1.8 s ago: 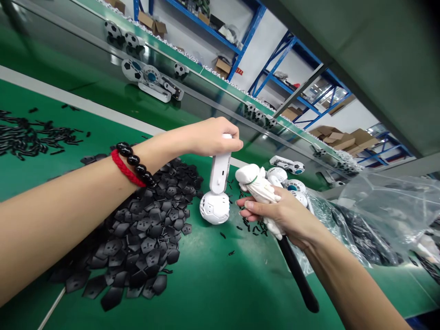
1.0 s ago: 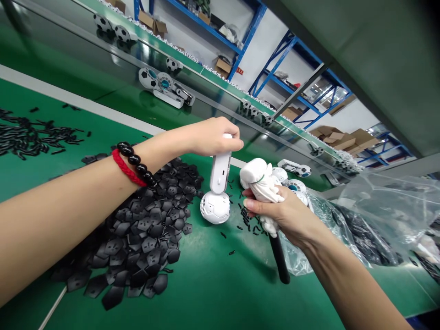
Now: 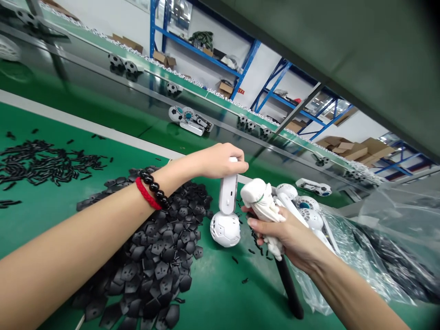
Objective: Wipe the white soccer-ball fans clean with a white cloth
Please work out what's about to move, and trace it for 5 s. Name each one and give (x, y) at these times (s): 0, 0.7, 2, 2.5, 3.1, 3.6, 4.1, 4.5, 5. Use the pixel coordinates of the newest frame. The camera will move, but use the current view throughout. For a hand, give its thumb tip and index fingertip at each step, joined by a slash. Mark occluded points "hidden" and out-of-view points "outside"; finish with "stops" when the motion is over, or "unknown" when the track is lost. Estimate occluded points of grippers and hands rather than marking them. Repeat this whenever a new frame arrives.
mallet wrapped in white cloth: (268, 220) (258, 222) (296, 225) (301, 226) (193, 281) (265, 223) (265, 220) (258, 219) (256, 218)
right hand: (245, 221)/(246, 210) (234, 217)/(241, 224) (281, 238)/(285, 199) (279, 234)/(293, 197) (200, 293)/(202, 299) (245, 217)/(248, 215) (244, 219)/(245, 215) (237, 219)/(247, 219) (236, 219)/(245, 217)

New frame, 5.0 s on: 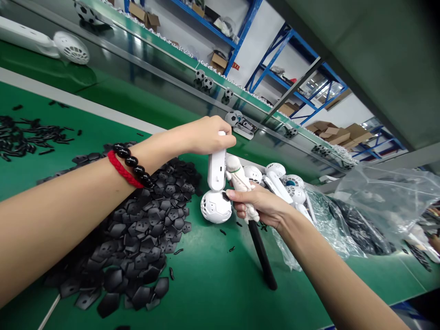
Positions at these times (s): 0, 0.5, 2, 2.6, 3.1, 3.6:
mallet wrapped in white cloth: (243, 192) (245, 195) (283, 204) (273, 207) (193, 282) (250, 222)
left hand: (231, 143)/(223, 150) (232, 143)/(225, 150) (239, 143)/(233, 151) (236, 142)/(231, 150) (229, 144)/(223, 151) (226, 149)/(219, 156)
right hand: (223, 194)/(233, 193) (224, 196)/(236, 195) (267, 218)/(274, 187) (271, 220)/(277, 189) (199, 287)/(204, 296) (217, 242)/(232, 256)

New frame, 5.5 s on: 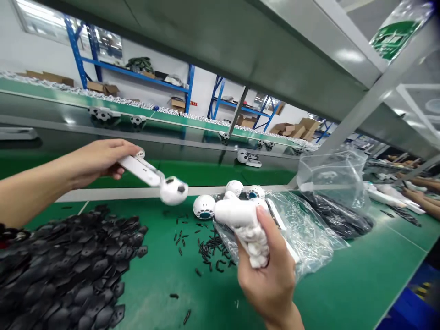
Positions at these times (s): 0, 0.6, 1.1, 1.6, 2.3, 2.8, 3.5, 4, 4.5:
mallet wrapped in white cloth: (249, 233) (207, 264) (185, 272) (137, 239) (217, 223) (178, 223) (190, 215) (178, 237) hidden
white soccer-ball fan: (155, 179) (220, 180) stops
white soccer-ball fan: outside outside (148, 165) (113, 174) (111, 239) (79, 250) hidden hidden hidden
left hand: (144, 152)/(140, 156) (158, 165)/(162, 153) (140, 178)/(138, 165) (116, 126)/(113, 118) (174, 203)/(167, 187) (145, 164)/(145, 172) (147, 166)/(146, 172) (147, 166)/(145, 172) (153, 171)/(152, 180)
right hand: (245, 234)/(262, 209) (226, 250)/(213, 233) (205, 282)/(194, 278) (141, 258)/(144, 257) (194, 226)/(201, 223) (151, 239)/(161, 223) (174, 211)/(180, 203) (204, 248)/(167, 218) unknown

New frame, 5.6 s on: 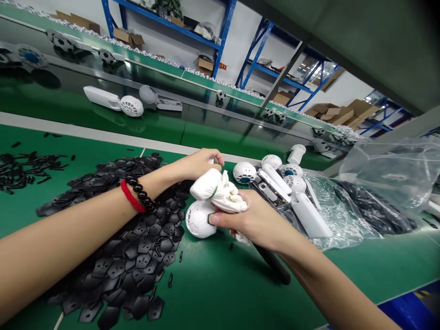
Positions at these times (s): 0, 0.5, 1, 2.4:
mallet wrapped in white cloth: (227, 200) (225, 198) (235, 231) (228, 226)
white soccer-ball fan: (205, 207) (202, 204) (204, 198) (201, 193)
left hand: (218, 169)/(223, 167) (217, 170)/(221, 170) (216, 168)/(221, 169) (213, 159)/(219, 159)
right hand: (211, 221)/(226, 218) (207, 215)/(224, 212) (247, 240)/(228, 201) (247, 245)/(216, 204)

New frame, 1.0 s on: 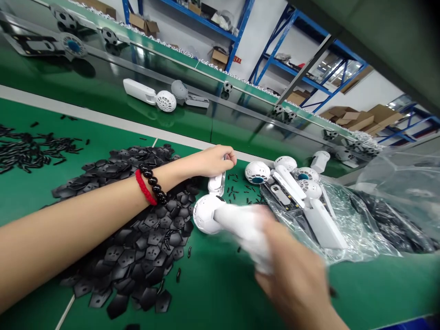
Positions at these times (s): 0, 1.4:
mallet wrapped in white cloth: (249, 233) (241, 226)
left hand: (229, 164)/(233, 166) (227, 155)/(233, 156)
right hand: (260, 243)/(245, 201) (260, 248)/(231, 202)

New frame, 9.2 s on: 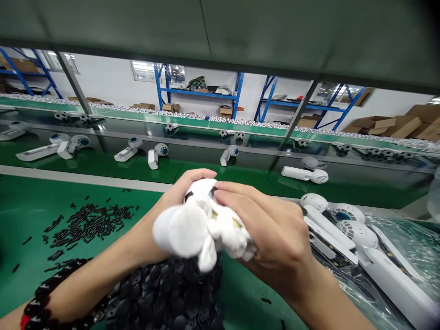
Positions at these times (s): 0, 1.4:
mallet wrapped in white cloth: (210, 231) (225, 196)
white soccer-ball fan: (201, 192) (179, 199)
left hand: (216, 218)/(212, 177) (213, 206)/(204, 186)
right hand: (225, 208)/(215, 200) (262, 205)/(228, 158)

